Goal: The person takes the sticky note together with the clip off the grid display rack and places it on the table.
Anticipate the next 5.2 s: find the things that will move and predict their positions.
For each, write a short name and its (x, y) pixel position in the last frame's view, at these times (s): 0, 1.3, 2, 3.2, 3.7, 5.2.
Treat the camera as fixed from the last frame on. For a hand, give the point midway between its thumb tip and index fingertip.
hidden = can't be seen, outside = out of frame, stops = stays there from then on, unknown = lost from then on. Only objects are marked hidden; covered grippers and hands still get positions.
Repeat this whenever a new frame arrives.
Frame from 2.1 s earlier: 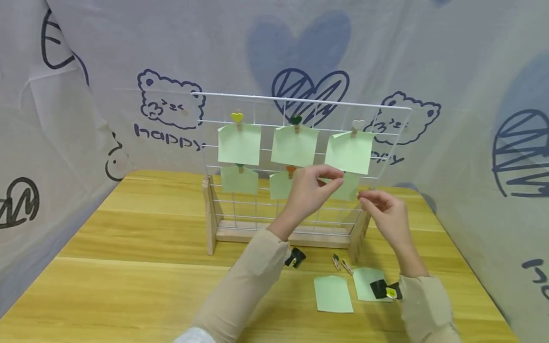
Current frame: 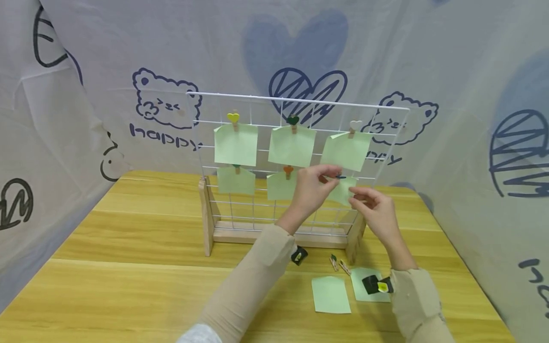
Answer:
light green sticky note: (341, 191) (341, 193) (338, 198) (336, 202) (334, 206) (314, 244)
blue heart clip: (341, 177) (341, 176) (339, 175) (337, 176) (335, 178) (327, 193)
left hand: (335, 174) (337, 173) (333, 172) (332, 173) (328, 175) (322, 188)
right hand: (344, 193) (344, 193) (343, 199) (343, 202) (342, 205) (324, 243)

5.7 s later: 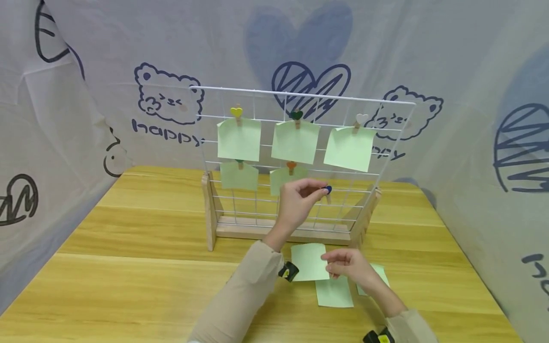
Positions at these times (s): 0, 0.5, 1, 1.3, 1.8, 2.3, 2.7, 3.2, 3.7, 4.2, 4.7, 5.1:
light green sticky note: (310, 262) (306, 276) (300, 280) stops
blue heart clip: (329, 192) (328, 195) (325, 198) (326, 201) (327, 207) (326, 219) (327, 229) (327, 239) (327, 248) (328, 254) stops
left hand: (323, 187) (322, 191) (320, 193) (320, 195) (321, 202) (321, 213) (321, 222) (321, 232) (321, 240) (322, 245) stops
right hand: (320, 258) (314, 270) (308, 274) (307, 275) (311, 274) (326, 261) (335, 259) (342, 258) (346, 259) stops

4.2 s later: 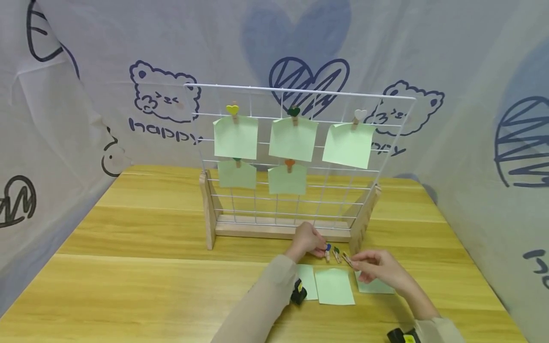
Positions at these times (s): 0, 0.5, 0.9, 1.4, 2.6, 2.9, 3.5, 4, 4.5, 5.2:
left hand: (322, 242) (320, 244) (320, 243) (318, 233) (302, 208) (295, 201) (286, 185) (286, 171) (286, 167) (287, 164)
right hand: (347, 257) (348, 258) (348, 257) (348, 253) (335, 226) (327, 216) (313, 203) (305, 194) (302, 192) (300, 191)

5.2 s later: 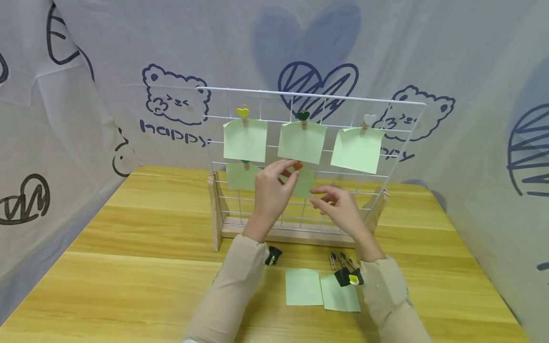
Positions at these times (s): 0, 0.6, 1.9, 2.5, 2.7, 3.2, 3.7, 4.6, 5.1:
light green sticky note: (301, 185) (300, 185) (298, 183) (298, 185) (297, 184) (296, 187) (296, 188) (294, 204) (294, 212)
orange heart clip: (298, 167) (298, 167) (296, 170) (296, 171) (295, 170) (294, 171) (290, 169) (291, 177) (291, 182)
left hand: (295, 167) (297, 166) (296, 169) (295, 170) (294, 169) (290, 168) (285, 168) (288, 174) (288, 179)
right hand: (307, 194) (304, 194) (301, 196) (301, 196) (302, 196) (301, 197) (302, 198) (303, 209) (302, 214)

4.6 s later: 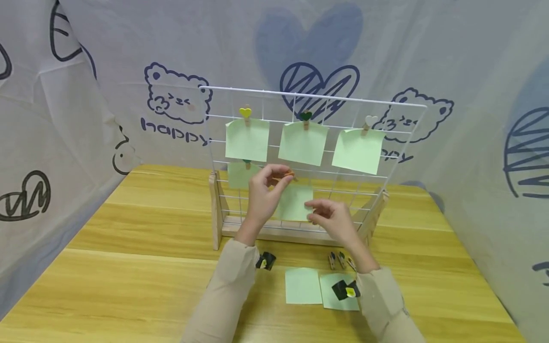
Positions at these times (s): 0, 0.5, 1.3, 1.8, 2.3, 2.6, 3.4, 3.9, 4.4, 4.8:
light green sticky note: (295, 203) (294, 212) (287, 235) (283, 250) (275, 266) (272, 270) (267, 277) stops
orange heart clip: (292, 176) (292, 182) (288, 193) (289, 195) (287, 198) (288, 199) (290, 201) (294, 204) (302, 213) (306, 221)
left hand: (289, 173) (290, 178) (288, 188) (288, 191) (286, 193) (287, 194) (288, 196) (292, 198) (300, 208) (304, 215)
right hand: (303, 208) (302, 214) (298, 233) (294, 245) (288, 258) (283, 263) (279, 274) (283, 274) (292, 275) (303, 274)

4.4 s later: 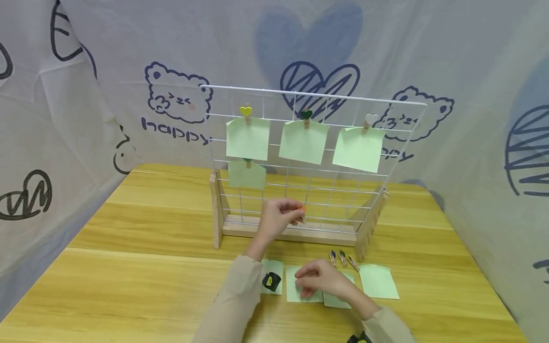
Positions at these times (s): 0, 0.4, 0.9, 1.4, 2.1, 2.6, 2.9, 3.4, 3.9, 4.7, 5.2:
orange heart clip: (303, 212) (307, 220) (316, 245) (325, 262) (325, 262) (325, 262) (325, 262) (325, 262) (325, 262) hidden hidden
left hand: (301, 207) (304, 214) (310, 229) (308, 231) (300, 219) (292, 209) (288, 203) (273, 193) (261, 178) (247, 161) (247, 161)
right hand: (293, 274) (303, 273) (314, 269) (327, 268) (318, 256) (314, 243) (308, 233) (294, 219) (282, 199) (267, 188) (263, 189)

